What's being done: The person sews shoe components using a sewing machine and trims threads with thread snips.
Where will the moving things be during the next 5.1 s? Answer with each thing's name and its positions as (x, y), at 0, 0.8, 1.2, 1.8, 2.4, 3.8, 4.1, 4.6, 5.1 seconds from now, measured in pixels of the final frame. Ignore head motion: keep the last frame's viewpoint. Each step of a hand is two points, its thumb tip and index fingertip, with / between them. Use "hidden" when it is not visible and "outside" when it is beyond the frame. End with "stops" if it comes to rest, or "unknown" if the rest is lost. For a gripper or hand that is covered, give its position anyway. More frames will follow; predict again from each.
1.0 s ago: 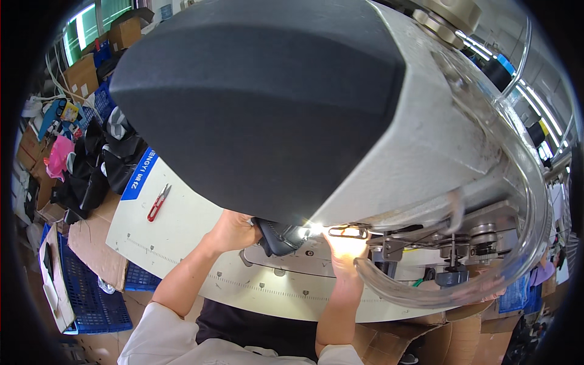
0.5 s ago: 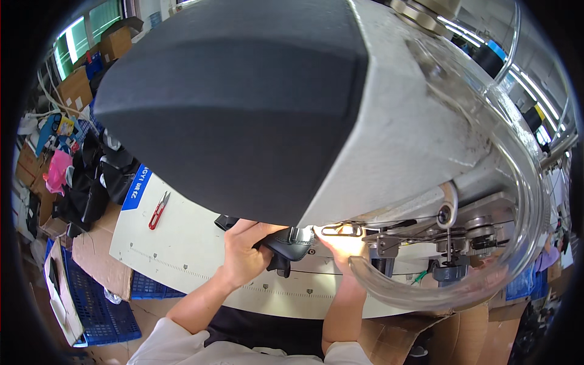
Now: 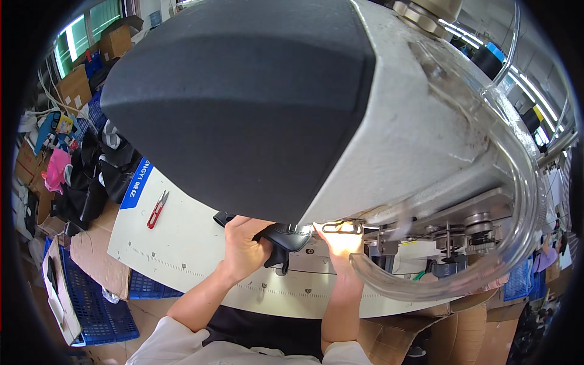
left hand: (262, 236)/(278, 218) (262, 231)/(280, 214) (268, 226)/(283, 216) (262, 226)/(275, 214) (264, 239)/(284, 221) (264, 229)/(277, 217) (264, 227)/(278, 213) (264, 225)/(280, 212) (266, 218)/(277, 207)
right hand: (323, 228)/(324, 231) (342, 234)/(333, 241) (324, 225)/(322, 231) (321, 229)/(318, 233) (327, 234)/(322, 236) (337, 227)/(332, 223) (339, 222)/(334, 218) (347, 220)/(341, 215) (350, 215)/(344, 210)

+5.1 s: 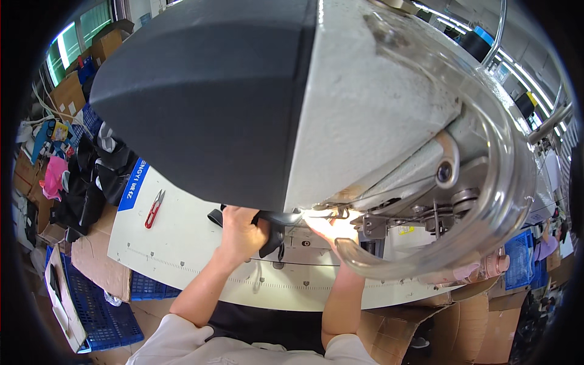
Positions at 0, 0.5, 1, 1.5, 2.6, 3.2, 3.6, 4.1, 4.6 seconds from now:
black shoe upper: (273, 230) (190, 209) (248, 291) (269, 266) (269, 266) (269, 261) (270, 261) (287, 279) (282, 286)
red thread snips: (154, 209) (154, 209) (154, 209) (154, 209) (154, 209) (154, 209) (154, 209) (153, 213) (191, 290)
left hand: (260, 212)/(270, 200) (152, 183)/(152, 158) (241, 235)/(244, 213) (277, 196)/(278, 196) (272, 189)/(276, 188) (274, 178)/(279, 173) (273, 183)/(279, 174) (152, 221)/(153, 208) (186, 290)/(193, 283)
right hand: (345, 207)/(339, 202) (226, 244)/(221, 238) (262, 265)/(271, 267) (303, 241)/(304, 240) (300, 242)/(304, 242) (302, 235)/(306, 235) (307, 234)/(306, 230) (264, 319)/(264, 306) (257, 315)/(255, 314)

